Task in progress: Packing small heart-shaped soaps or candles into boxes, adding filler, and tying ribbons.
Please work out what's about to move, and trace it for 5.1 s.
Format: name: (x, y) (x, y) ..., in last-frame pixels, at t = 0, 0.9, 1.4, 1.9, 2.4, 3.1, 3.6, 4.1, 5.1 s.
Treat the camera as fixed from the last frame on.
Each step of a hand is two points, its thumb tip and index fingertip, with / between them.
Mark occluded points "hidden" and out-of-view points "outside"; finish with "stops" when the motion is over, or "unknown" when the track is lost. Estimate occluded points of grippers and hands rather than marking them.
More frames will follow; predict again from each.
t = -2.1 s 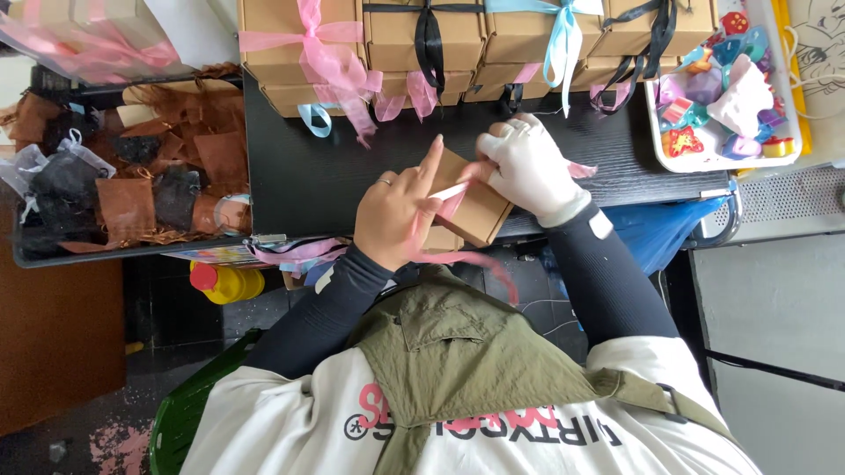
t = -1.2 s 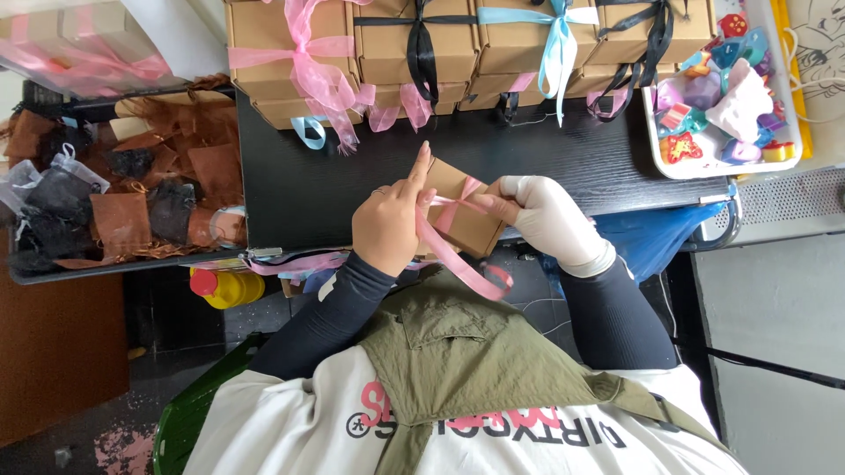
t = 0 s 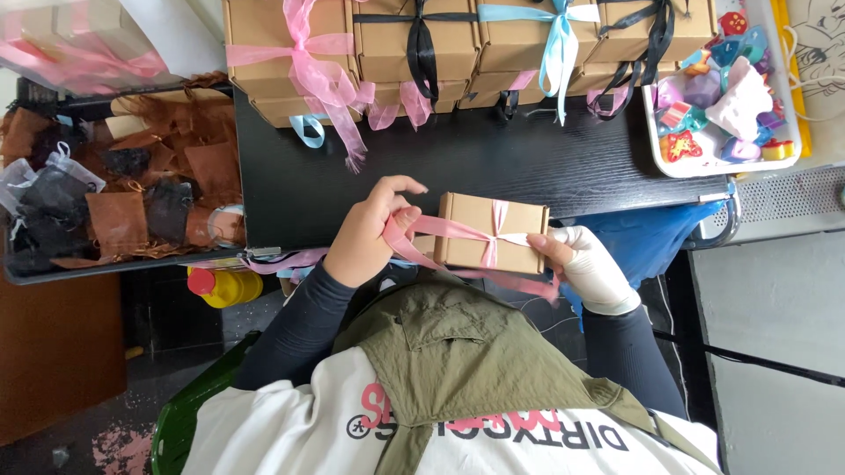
small brown cardboard box: (491, 235) (554, 213) (452, 219) (436, 202) (437, 197) (437, 196) (439, 199) (440, 201) (461, 212)
pink satin ribbon: (490, 239) (525, 224) (451, 230) (433, 205) (436, 195) (459, 204) (436, 196) (437, 195) (458, 192)
left hand: (418, 209)/(418, 192) (459, 279)/(476, 267) (431, 233)/(414, 192) (414, 203)/(382, 162) (423, 199)/(386, 159) (463, 213)/(453, 204) (346, 160)/(338, 131) (435, 206)/(425, 195) (458, 198)/(447, 195)
right hand: (537, 238)/(546, 268) (527, 223)/(514, 212) (494, 230)/(494, 253) (482, 204)/(487, 219) (478, 171)/(473, 195) (484, 175)/(465, 194) (484, 176)/(464, 201) (485, 182)/(465, 204) (479, 222)/(511, 148)

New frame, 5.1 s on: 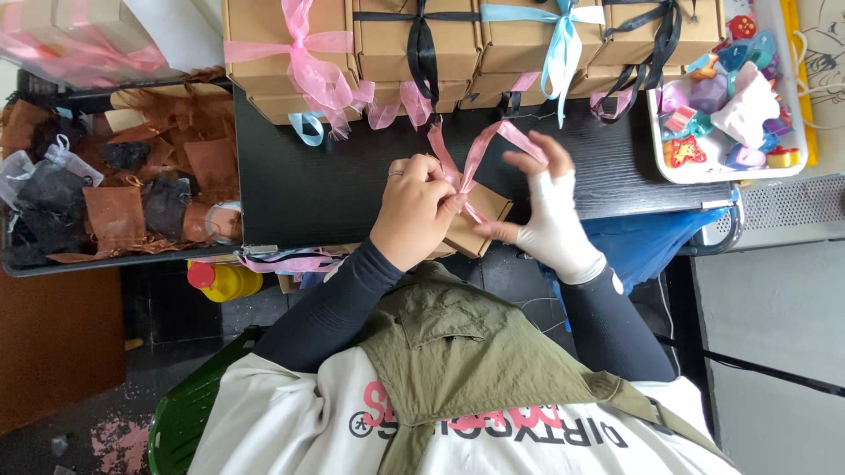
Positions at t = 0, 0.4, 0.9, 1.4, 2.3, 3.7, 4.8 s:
small brown cardboard box: (465, 214) (467, 214) (466, 210) (465, 204) (442, 197) stops
pink satin ribbon: (462, 194) (460, 191) (459, 186) (461, 185) (446, 197) (434, 191) (438, 188)
left hand: (462, 200)/(451, 196) (458, 194)/(447, 196) (458, 188)/(448, 189) (458, 185)/(447, 187) (438, 211)/(425, 158) (398, 208)/(389, 232) (432, 199)/(455, 180)
right hand: (483, 224)/(518, 150) (509, 204)/(523, 174) (472, 226)/(481, 220) (462, 218)/(479, 212) (491, 199)/(502, 198) (481, 203)/(441, 187) (482, 204)/(454, 186)

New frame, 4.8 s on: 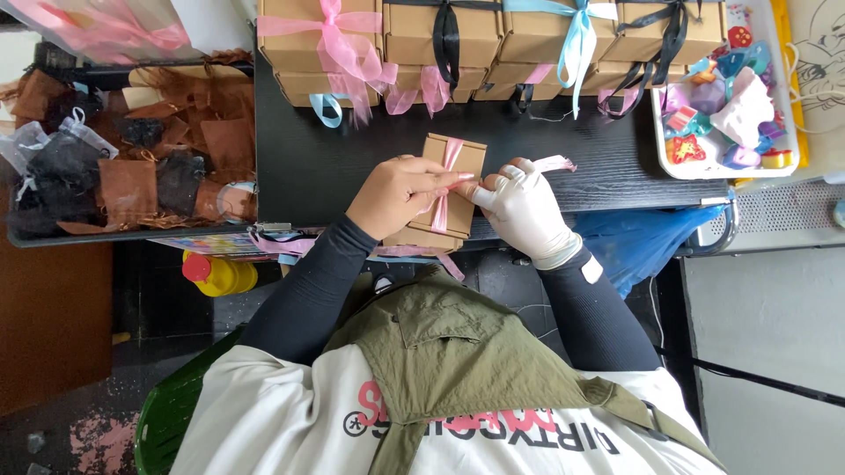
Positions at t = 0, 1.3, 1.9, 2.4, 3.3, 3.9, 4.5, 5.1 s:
small brown cardboard box: (448, 187) (450, 197) (448, 200) (447, 200) (445, 195) (444, 193) (449, 208) (450, 210)
pink satin ribbon: (446, 183) (450, 195) stops
left hand: (440, 194)/(463, 176) (446, 209)/(445, 157) (448, 199)/(456, 181) (447, 198)/(455, 181) (450, 202)/(456, 181) (444, 197)/(452, 179) (448, 197)/(452, 194) (453, 196)/(436, 181)
right hand: (487, 202)/(461, 183) (472, 178)/(461, 183) (511, 253)/(518, 246) (458, 202)/(456, 198) (429, 227)/(463, 225) (458, 221)/(471, 213) (463, 198)/(467, 188) (458, 204)/(466, 176)

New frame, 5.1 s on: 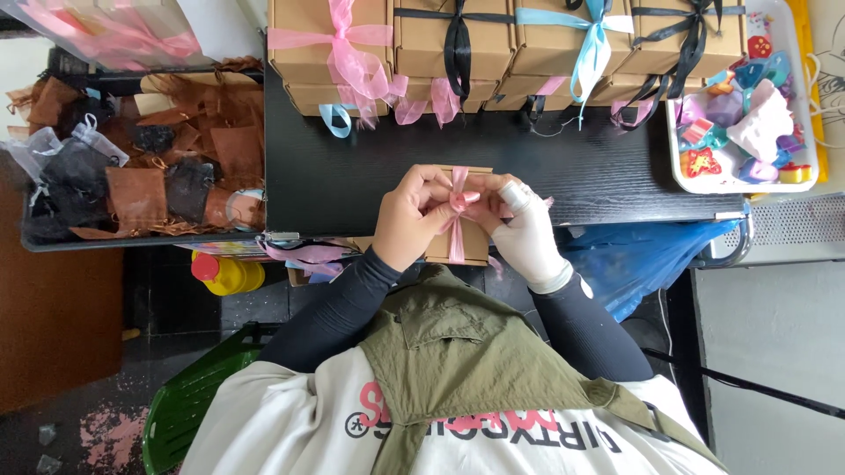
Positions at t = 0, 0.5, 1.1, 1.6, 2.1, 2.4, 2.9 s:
small brown cardboard box: (458, 215) (457, 215) (452, 212) (453, 214) (455, 212) (383, 156) outside
pink satin ribbon: (458, 203) (457, 213) (450, 210) (453, 214) (457, 211) (383, 152) outside
left hand: (461, 201)/(445, 186) (458, 217)/(446, 205) (407, 216)/(378, 169) (408, 225)/(401, 177) (451, 273)/(437, 175) (436, 200)/(332, 153) (372, 26)/outside
right hand: (466, 209)/(475, 181) (460, 228)/(468, 206) (480, 211)/(494, 209) (482, 209)/(493, 206) (483, 235)/(490, 190) (514, 217)/(524, 162) (503, 224)/(501, 187)

